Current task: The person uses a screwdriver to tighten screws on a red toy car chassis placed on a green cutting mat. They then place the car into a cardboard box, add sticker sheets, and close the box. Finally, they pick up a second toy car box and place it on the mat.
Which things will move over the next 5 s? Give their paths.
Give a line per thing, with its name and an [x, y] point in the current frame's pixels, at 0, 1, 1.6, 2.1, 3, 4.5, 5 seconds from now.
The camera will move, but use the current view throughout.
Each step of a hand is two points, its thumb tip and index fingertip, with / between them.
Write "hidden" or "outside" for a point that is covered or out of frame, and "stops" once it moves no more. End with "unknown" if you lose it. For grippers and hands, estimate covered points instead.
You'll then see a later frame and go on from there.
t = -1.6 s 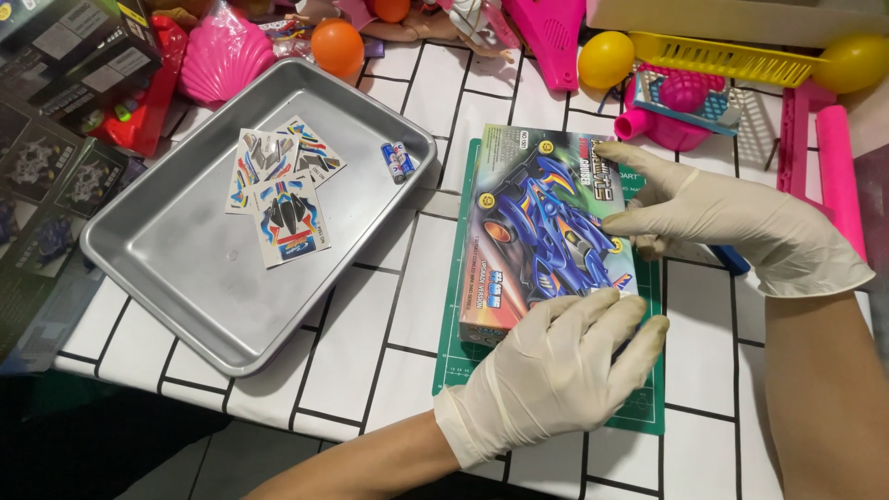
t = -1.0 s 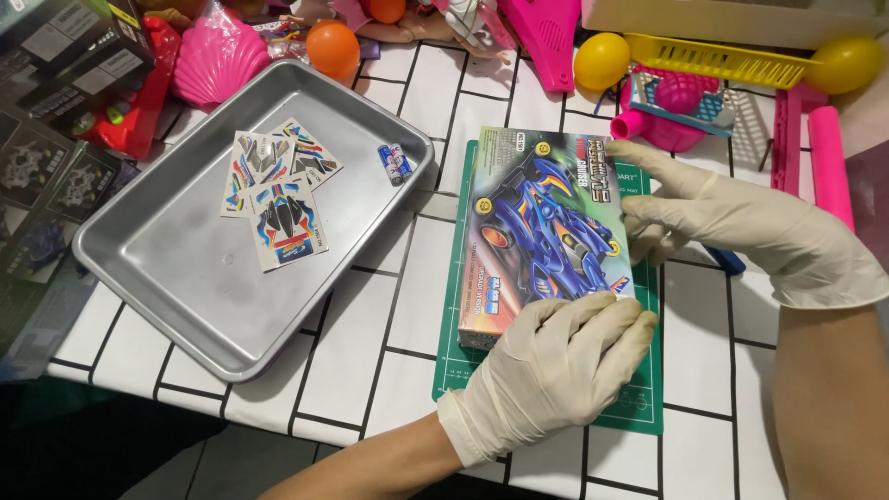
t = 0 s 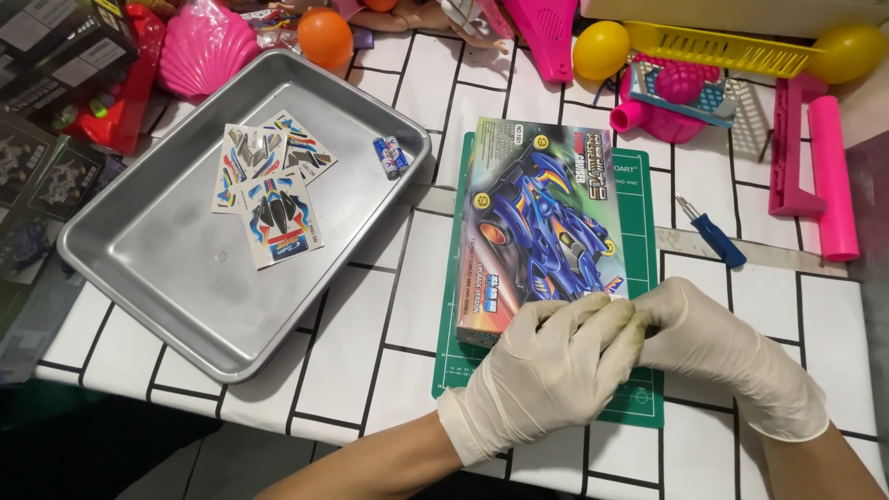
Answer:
blue race car box: [539, 232] [540, 237] [539, 235] [538, 238] [554, 227] stops
left hand: [626, 327]/[637, 314] [595, 340]/[568, 233] [581, 317]/[547, 223] [526, 205]/[467, 158] [515, 191]/[484, 153] [509, 189]/[487, 147] [515, 187]/[492, 146]
right hand: [622, 347]/[650, 352] [605, 296]/[614, 212] [579, 303]/[577, 227] [600, 265]/[618, 203] [597, 255]/[614, 193] [608, 257]/[618, 187] [624, 259]/[625, 195]

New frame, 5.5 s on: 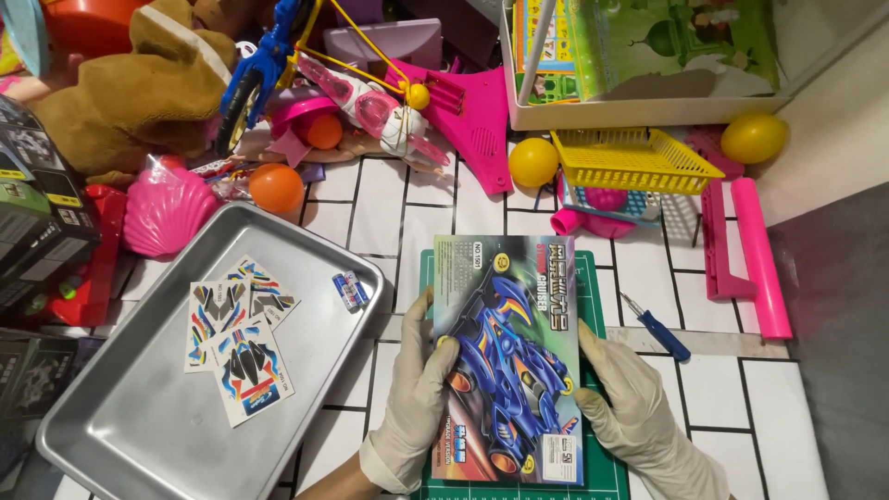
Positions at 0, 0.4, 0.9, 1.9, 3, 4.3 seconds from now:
blue race car box: [507, 358] [511, 359] [511, 364] [523, 368] [512, 446] hidden
left hand: [451, 338]/[432, 288] [451, 344]/[434, 295] [449, 354]/[437, 304] [468, 351]/[448, 295] [438, 387]/[427, 327] unknown
right hand: [579, 397]/[581, 324] [588, 396]/[589, 336] outside outside outside/[696, 497] unknown

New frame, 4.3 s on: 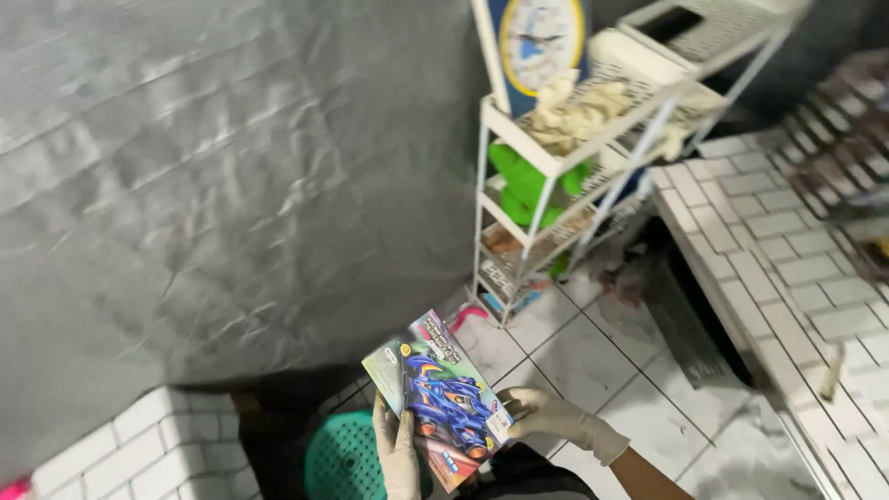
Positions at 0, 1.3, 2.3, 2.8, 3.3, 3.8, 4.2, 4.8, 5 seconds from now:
blue race car box: [438, 399] outside outside outside outside hidden hidden hidden hidden
left hand: [407, 415]/[383, 394] [837, 398]/[833, 392] [683, 349]/[687, 345] [656, 345]/[660, 339] [537, 392]/[540, 384] [418, 475]/[415, 464] outside outside outside
right hand: [506, 433]/[490, 410] outside outside outside [679, 444]/[670, 445] [506, 382]/[495, 372] [393, 396]/[379, 399] outside outside

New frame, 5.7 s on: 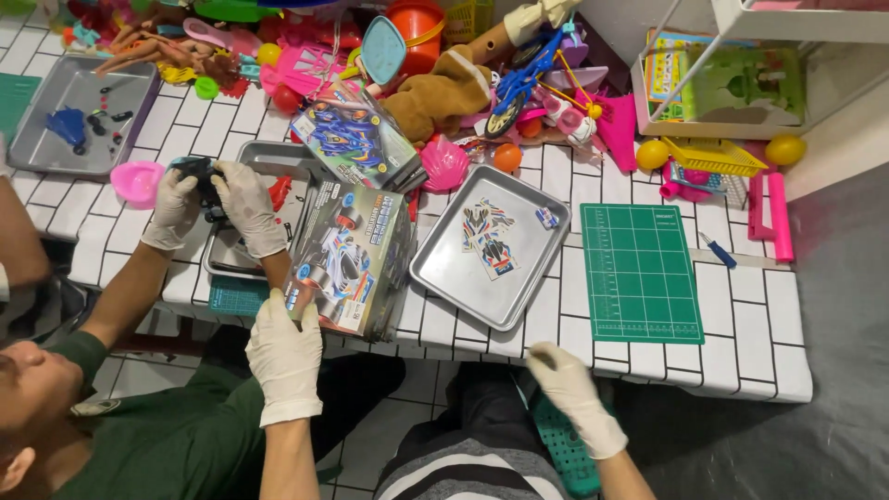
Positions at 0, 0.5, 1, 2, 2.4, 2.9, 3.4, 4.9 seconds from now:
Mars Adventurer white car box lid: [342, 257] [383, 264] [584, 259] [661, 270] [655, 278] [650, 283] [646, 275] [642, 274]
left hand: [308, 308]/[273, 288] [375, 319]/[357, 336] [488, 340]/[492, 319] [634, 217]/[614, 203] [624, 234]/[615, 219] [610, 246]/[609, 227] [607, 239]/[607, 226] [606, 239]/[607, 223]
right hand: [529, 363]/[527, 353] [426, 308]/[435, 277] [629, 314]/[649, 277] [711, 258]/[700, 241] [710, 266]/[701, 249] [719, 256]/[703, 239] [700, 253]/[698, 239] [705, 254]/[704, 240]

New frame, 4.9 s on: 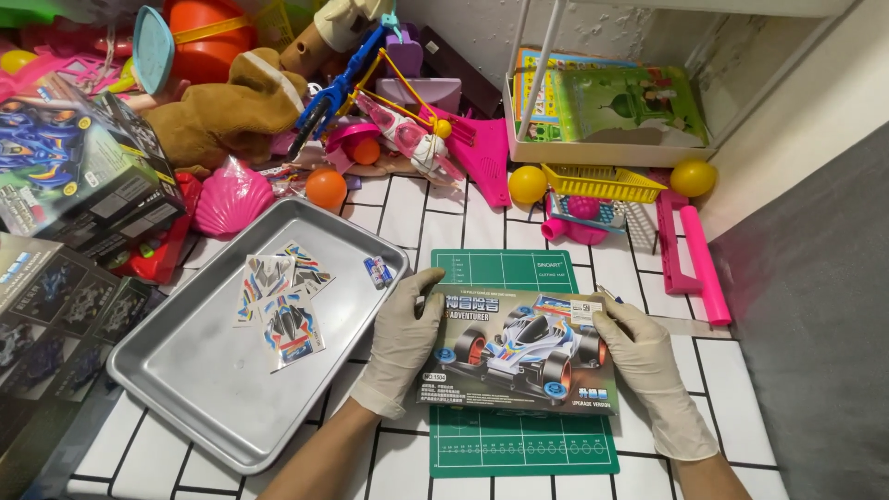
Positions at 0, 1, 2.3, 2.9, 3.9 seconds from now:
Mars Adventurer white car box lid: [518, 350] [524, 350] [548, 328] [529, 303] [575, 254]
cardboard box base with car parts: hidden hidden [501, 390] [504, 369] [504, 369]
left hand: [436, 295]/[441, 269] [433, 292]/[436, 270] [461, 300]/[447, 258] [422, 281]/[415, 247] [403, 279]/[397, 238]
right hand: [595, 314]/[596, 294] [603, 311]/[599, 291] [638, 291]/[636, 279] [655, 305]/[641, 278] [660, 355]/[682, 311]

